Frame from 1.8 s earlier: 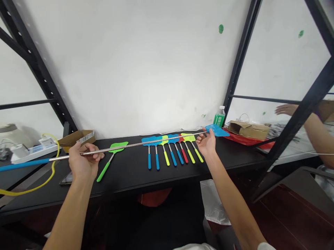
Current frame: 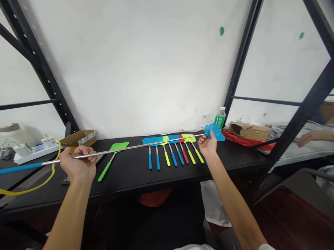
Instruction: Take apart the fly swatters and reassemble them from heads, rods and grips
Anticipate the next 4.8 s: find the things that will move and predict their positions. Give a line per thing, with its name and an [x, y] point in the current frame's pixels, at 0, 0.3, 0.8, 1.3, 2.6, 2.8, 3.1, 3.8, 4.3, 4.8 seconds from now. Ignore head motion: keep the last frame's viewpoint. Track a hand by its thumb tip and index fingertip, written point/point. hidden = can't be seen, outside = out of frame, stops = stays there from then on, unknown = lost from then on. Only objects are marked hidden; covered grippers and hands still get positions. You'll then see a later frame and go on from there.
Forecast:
blue fly swatter: [128, 149] [128, 148] [128, 149] [116, 149] [147, 145] [146, 146] [148, 148] [165, 144] [143, 140] [136, 152]
left hand: [71, 147]/[84, 154] [75, 148]/[85, 158] [108, 143]/[114, 158] [85, 143]/[89, 156] [83, 144]/[84, 158] [81, 144]/[82, 159] [115, 144]/[115, 158] [136, 146]/[138, 150] [140, 153]/[144, 149] [147, 160]/[144, 156]
right hand: [211, 130]/[206, 131] [213, 130]/[207, 131] [201, 130]/[194, 133] [205, 128]/[203, 128] [209, 133]/[208, 131] [207, 133]/[206, 131] [187, 138]/[184, 137] [192, 135]/[190, 137] [189, 135]/[188, 130] [186, 136]/[184, 133]

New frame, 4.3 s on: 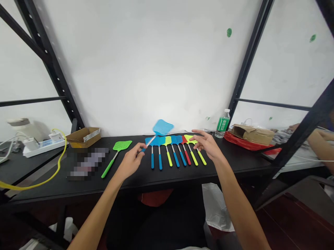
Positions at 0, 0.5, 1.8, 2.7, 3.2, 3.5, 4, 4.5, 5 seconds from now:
blue fly swatter: [153, 139] [143, 150] [148, 148] stops
green fly swatter: [116, 155] [116, 155] [115, 155] [136, 144] [158, 146] [159, 151] [161, 149] [171, 150] [171, 153]
left hand: [144, 152]/[148, 148] [150, 159]/[146, 155] [133, 158]/[124, 154] [129, 151]/[135, 143] [150, 153]/[158, 146] [148, 154]/[160, 149] [152, 155]/[162, 149] [164, 159]/[164, 155] [166, 157]/[167, 167]
right hand: [193, 136]/[191, 131] [190, 136]/[188, 134] [187, 139]/[184, 137] [185, 140]/[182, 139] [177, 144]/[181, 132] [180, 142]/[184, 130] [173, 143]/[170, 142] [175, 142]/[170, 142] [175, 143]/[171, 145]

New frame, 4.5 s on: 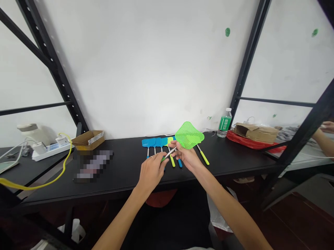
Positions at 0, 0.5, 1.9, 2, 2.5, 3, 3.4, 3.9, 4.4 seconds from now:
green fly swatter: [173, 150] [172, 153] [184, 141] [184, 144] [189, 147] [188, 143] [189, 142] [190, 144] [190, 145]
left hand: [166, 159]/[167, 155] [168, 157]/[170, 167] [162, 159]/[159, 162] [160, 159]/[158, 159] [167, 161]/[166, 164] [166, 159]/[164, 165] [169, 160]/[163, 170] [169, 163]/[161, 173] [157, 165]/[147, 174]
right hand: [177, 143]/[172, 143] [177, 143]/[173, 146] [191, 133]/[184, 134] [186, 135]/[178, 139] [183, 137]/[186, 151] [180, 140]/[187, 154] [182, 139]/[188, 152] [188, 136]/[194, 148] [205, 130]/[209, 138]

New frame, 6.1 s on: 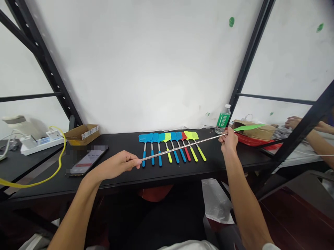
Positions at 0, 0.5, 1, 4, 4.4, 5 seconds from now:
green fly swatter: [190, 145] [177, 143] [148, 136] [163, 139] [169, 138] [181, 139]
left hand: [143, 161]/[138, 171] [126, 159]/[122, 162] [139, 148]/[139, 151] [89, 134]/[90, 147] [99, 136]/[95, 149] [128, 140]/[119, 157]
right hand: [227, 126]/[227, 134] [223, 125]/[220, 134] [219, 126]/[214, 135] [237, 125]/[224, 124] [236, 125]/[224, 124] [228, 125]/[217, 125]

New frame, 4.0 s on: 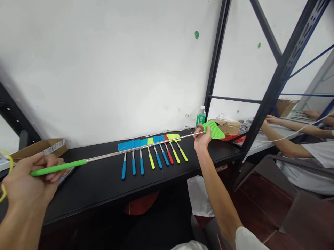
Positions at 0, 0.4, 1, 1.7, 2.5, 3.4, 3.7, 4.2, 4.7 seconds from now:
green fly swatter: [141, 147] [148, 146] [160, 145] [163, 152] [106, 155] [114, 160] [114, 160] [116, 160] [119, 160]
blue fly swatter: [156, 151] [156, 151] [156, 151] [156, 151] [156, 151] [156, 151] [156, 151] [156, 151] [150, 154]
blue fly swatter: [162, 149] [162, 149] [162, 149] [162, 149] [162, 149] [162, 149] [162, 149] [162, 149] [152, 154]
red fly swatter: [167, 147] [167, 147] [167, 147] [167, 147] [167, 147] [167, 147] [167, 147] [167, 147] [156, 145]
yellow fly swatter: [172, 147] [172, 147] [172, 147] [172, 147] [172, 147] [172, 147] [172, 147] [170, 145] [153, 149]
yellow fly swatter: [178, 146] [178, 146] [178, 146] [178, 146] [178, 146] [178, 146] [178, 146] [173, 142] [150, 148]
left hand: [45, 155]/[46, 171] [60, 155]/[54, 172] [100, 154]/[90, 175] [144, 159]/[135, 180] [102, 161]/[102, 163] [135, 168]/[133, 159] [136, 169]/[133, 160] [136, 169]/[135, 161] [136, 170]/[136, 163]
right hand: [210, 125]/[199, 125] [210, 126]/[199, 126] [202, 126]/[193, 127] [170, 138]/[159, 144] [176, 140]/[176, 138] [168, 150]/[171, 144] [167, 150]/[173, 144] [167, 150]/[172, 145] [147, 163]/[151, 152]

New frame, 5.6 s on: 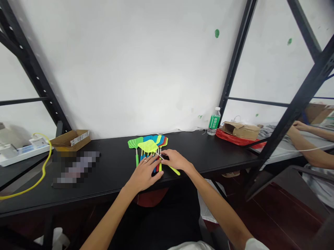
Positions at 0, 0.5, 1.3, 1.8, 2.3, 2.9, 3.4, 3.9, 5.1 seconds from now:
blue fly swatter: [142, 153] [139, 150] [119, 151] stops
green fly swatter: [137, 152] [133, 152] [113, 152] stops
blue fly swatter: [144, 150] [142, 150] [122, 151] [121, 153] stops
blue fly swatter: [149, 149] [146, 149] [126, 151] [125, 153] stops
red fly swatter: [158, 153] [155, 149] [137, 150] [137, 151] [137, 151] [137, 151] [137, 151] [137, 151] hidden
yellow fly swatter: [161, 151] [158, 149] [141, 148] [141, 150] [141, 150] [141, 150] [141, 150] [141, 150] hidden
yellow fly swatter: [158, 154] [167, 142] [177, 132] [169, 141] [181, 144] [194, 136] [197, 131] [170, 143] [128, 153]
yellow swatter grip: [174, 169] [177, 166] [182, 159] [163, 159] [168, 165] [176, 169] [160, 163] [148, 159] [146, 162]
left hand: [162, 172]/[162, 160] [159, 168]/[160, 162] [139, 167]/[139, 162] [163, 163]/[163, 162] [170, 167]/[166, 176] [178, 168]/[175, 179] [149, 158]/[147, 151] [152, 158]/[150, 153] [144, 149]/[145, 152]
right hand: [161, 162]/[159, 154] [173, 149]/[171, 151] [176, 136]/[178, 143] [171, 141]/[169, 144] [180, 137]/[178, 148] [199, 125]/[195, 135] [179, 135]/[179, 139] [168, 143]/[170, 150] [146, 158]/[151, 167]

